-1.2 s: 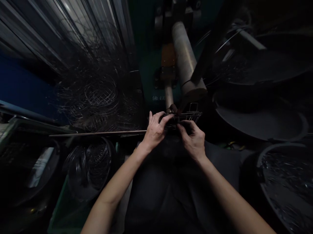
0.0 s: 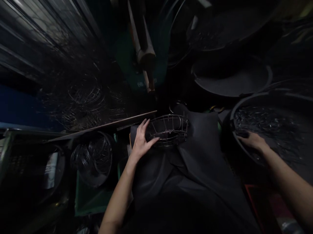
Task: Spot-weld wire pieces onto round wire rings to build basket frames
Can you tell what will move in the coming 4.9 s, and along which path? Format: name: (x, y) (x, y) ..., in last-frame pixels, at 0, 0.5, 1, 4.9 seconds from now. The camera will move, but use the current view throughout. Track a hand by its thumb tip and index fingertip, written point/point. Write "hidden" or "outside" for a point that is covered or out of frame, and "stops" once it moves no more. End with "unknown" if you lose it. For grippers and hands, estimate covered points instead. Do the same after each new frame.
round wire basket frame: (167, 129) (159, 129) (166, 114) (173, 122)
left hand: (160, 137)/(153, 118) (154, 137)/(142, 115) (153, 124)/(157, 108) (158, 129)/(164, 114)

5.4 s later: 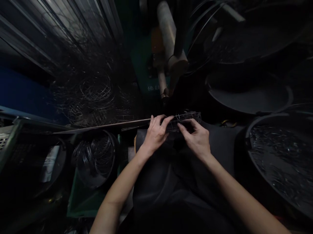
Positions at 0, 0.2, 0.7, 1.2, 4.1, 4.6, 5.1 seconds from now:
round wire basket frame: (181, 122) (183, 118) (181, 111) (182, 108) (172, 124) (171, 128) (180, 120)
left hand: (164, 129)/(172, 116) (165, 128)/(172, 114) (164, 122)/(171, 108) (166, 116)/(172, 103) (161, 132)/(157, 113) (163, 133)/(160, 116) (162, 128)/(170, 113)
right hand: (178, 123)/(179, 123) (179, 120)/(178, 120) (179, 115)/(179, 115) (179, 111)/(180, 112) unknown

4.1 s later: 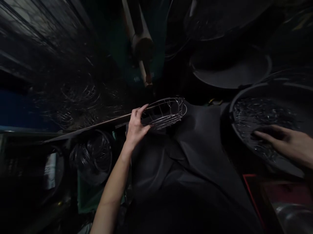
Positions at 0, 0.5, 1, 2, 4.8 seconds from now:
round wire basket frame: (164, 113) (163, 117) (171, 108) (168, 99) (174, 121)
small bent wire piece: hidden hidden (186, 117) (165, 100) hidden
left hand: (155, 122)/(147, 104) (157, 124)/(151, 108) (155, 119)/(160, 102) (156, 110)/(161, 97) (159, 130)/(160, 112)

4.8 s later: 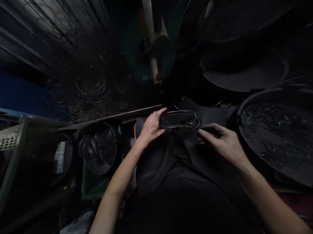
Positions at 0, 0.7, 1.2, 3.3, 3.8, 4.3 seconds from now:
round wire basket frame: (179, 121) (175, 104) (175, 99) (174, 125) (173, 113) (173, 109)
left hand: (162, 129)/(166, 111) (159, 115)/(165, 100) (159, 110)/(165, 96) (161, 136)/(156, 115) (161, 123)/(157, 104) (160, 116)/(165, 102)

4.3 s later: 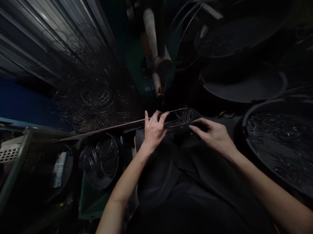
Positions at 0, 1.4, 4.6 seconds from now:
round wire basket frame: (175, 118) (178, 108) (175, 117)
left hand: (163, 125)/(167, 111) (165, 118)/(168, 105) (163, 124)/(168, 111)

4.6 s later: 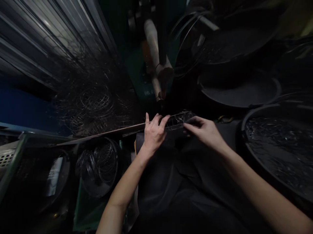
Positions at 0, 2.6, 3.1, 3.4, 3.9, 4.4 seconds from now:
round wire basket frame: (175, 121) (183, 128) (176, 127) (176, 127) (178, 120) (178, 113)
left hand: (163, 127)/(168, 115) (171, 138)/(166, 120) (164, 137)/(159, 118) (169, 133)/(166, 119) (169, 128)/(169, 117) (170, 122)/(167, 111)

